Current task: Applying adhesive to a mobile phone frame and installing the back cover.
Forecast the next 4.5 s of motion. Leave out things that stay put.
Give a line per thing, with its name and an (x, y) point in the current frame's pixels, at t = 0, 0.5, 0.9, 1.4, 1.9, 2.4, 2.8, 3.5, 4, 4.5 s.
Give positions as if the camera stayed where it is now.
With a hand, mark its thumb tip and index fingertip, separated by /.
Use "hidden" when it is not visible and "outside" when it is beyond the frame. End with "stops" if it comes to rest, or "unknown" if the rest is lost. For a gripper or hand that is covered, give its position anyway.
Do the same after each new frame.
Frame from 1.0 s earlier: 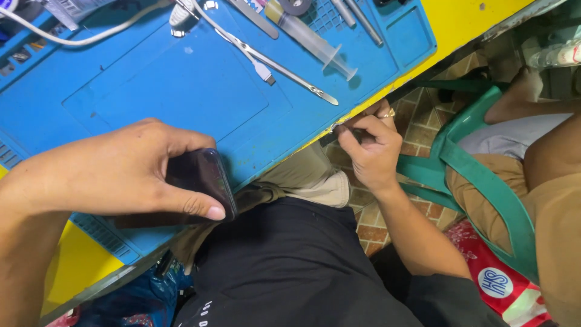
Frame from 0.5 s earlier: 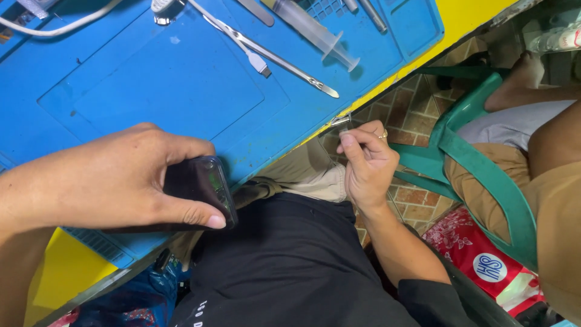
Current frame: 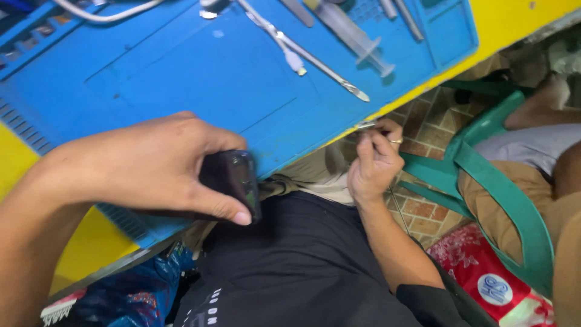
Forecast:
dark blue smartphone: (209, 187) (206, 199) (218, 198) (217, 194) (221, 195) (223, 194) (224, 192) (151, 245) (158, 291) (154, 286)
left hand: (249, 224)/(222, 203) (236, 235)/(217, 200) (228, 242)/(220, 200) (240, 206)/(216, 197) (234, 241)/(216, 199) (238, 221)/(217, 196) (239, 231)/(213, 192) (161, 242)/(219, 205) (175, 218)/(228, 238) (167, 218)/(208, 242)
right hand: (364, 134)/(359, 138) (299, 206)/(300, 210) (263, 218)/(271, 222) (277, 212)/(284, 215) (274, 220)/(282, 222) (271, 219)/(279, 222) (273, 217)/(274, 221) (213, 215)/(226, 186) (152, 254)/(153, 229) (158, 237)/(154, 218)

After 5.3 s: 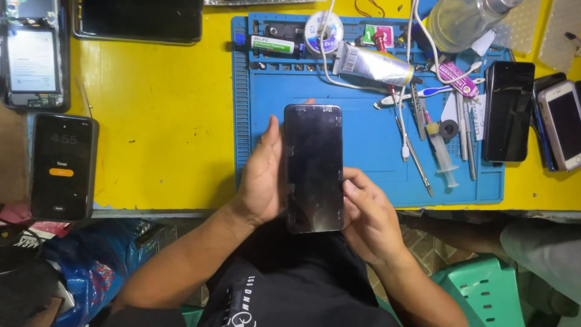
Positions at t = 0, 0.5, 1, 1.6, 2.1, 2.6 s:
dark blue smartphone: (314, 168) (293, 142) (270, 118) (294, 145) (303, 136) (332, 107)
left hand: (272, 115)/(321, 108) (253, 99)/(299, 93) (233, 76)/(286, 69) (257, 97)/(313, 100) (270, 86)/(325, 92) (299, 42)/(366, 63)
right hand: (348, 186)/(331, 174) (333, 153)/(307, 155) (330, 166)/(329, 158) (326, 140)/(317, 134) (334, 136)/(323, 130) (365, 111)/(335, 98)

